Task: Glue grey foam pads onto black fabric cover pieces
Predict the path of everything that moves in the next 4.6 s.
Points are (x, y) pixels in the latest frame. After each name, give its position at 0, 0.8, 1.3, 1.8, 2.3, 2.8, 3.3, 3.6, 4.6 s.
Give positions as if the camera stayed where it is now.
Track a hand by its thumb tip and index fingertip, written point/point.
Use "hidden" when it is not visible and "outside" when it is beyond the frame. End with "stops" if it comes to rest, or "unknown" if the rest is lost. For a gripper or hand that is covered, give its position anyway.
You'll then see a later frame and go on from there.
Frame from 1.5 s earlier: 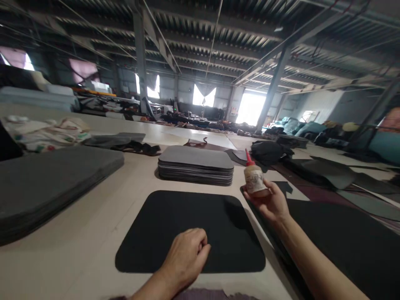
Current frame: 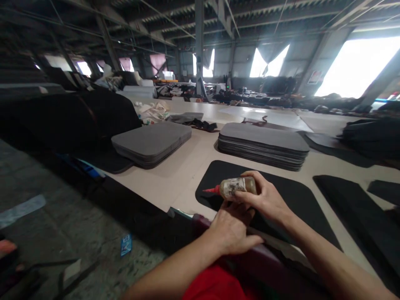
glue bottle with red nozzle: (235, 188) (228, 191) (227, 188) (227, 183) (230, 173) (231, 157) (235, 152) (247, 154) (343, 182)
left hand: (266, 240)/(260, 207) (265, 240)/(262, 204) (266, 240)/(262, 203) (267, 239)/(257, 214) (244, 217)/(242, 212) (236, 210)/(231, 197) (236, 210)/(227, 193) (236, 210)/(228, 190) (233, 207)/(231, 179)
right hand: (237, 194)/(241, 179) (230, 197)/(231, 183) (229, 193)/(229, 180) (229, 188)/(230, 176) (231, 175)/(233, 167) (231, 159)/(234, 153) (235, 154)/(238, 148) (248, 155)/(250, 149) (341, 184)/(349, 178)

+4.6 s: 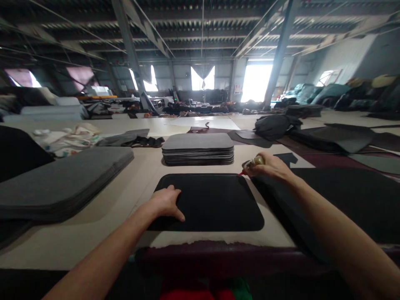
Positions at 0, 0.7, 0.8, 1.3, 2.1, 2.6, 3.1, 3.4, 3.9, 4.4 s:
glue bottle with red nozzle: (253, 165) (271, 178) (273, 181) (292, 213) (254, 214) (205, 205) (171, 207) (171, 207) (216, 187) (257, 162)
left hand: (183, 221)/(180, 192) (183, 221)/(179, 195) (184, 221)/(179, 194) (185, 220)/(180, 193) (180, 206)/(180, 196) (171, 202)/(180, 194) (173, 200)/(178, 194) (173, 200)/(179, 194) (173, 196)/(178, 192) (134, 203)/(135, 201)
right hand: (252, 167)/(256, 161) (271, 182)/(271, 174) (274, 186)/(273, 177) (291, 221)/(291, 204) (258, 220)/(255, 201) (207, 212)/(207, 196) (171, 214)/(172, 198) (174, 213)/(173, 198) (220, 184)/(224, 186) (266, 162)/(263, 163)

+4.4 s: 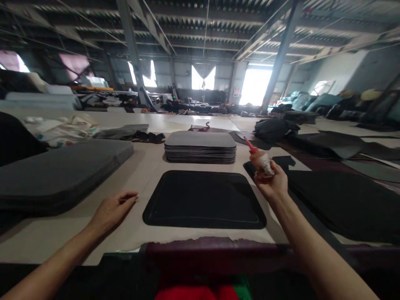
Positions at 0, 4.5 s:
glue bottle with red nozzle: (261, 163) (247, 151)
black fabric strip: (294, 208) (294, 196)
left hand: (137, 197)/(137, 196) (186, 192)/(188, 202)
right hand: (270, 163)/(267, 163) (306, 190)/(303, 189)

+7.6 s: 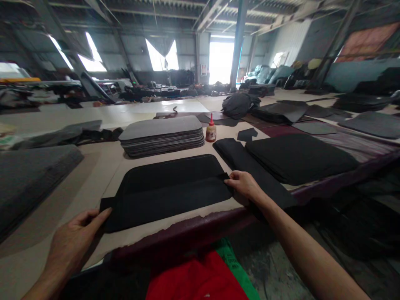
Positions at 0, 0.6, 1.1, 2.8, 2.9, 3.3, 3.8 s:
black fabric strip: (170, 203) (172, 204) (172, 203) (186, 201) stops
left hand: (109, 211)/(105, 217) (111, 209)/(107, 219) (112, 211)/(106, 219) (112, 214)/(109, 221) (112, 215)/(109, 221) (111, 216)/(108, 216) (103, 218)/(111, 215)
right hand: (226, 181)/(231, 184) (226, 183)/(231, 186) (226, 183)/(231, 176) unknown

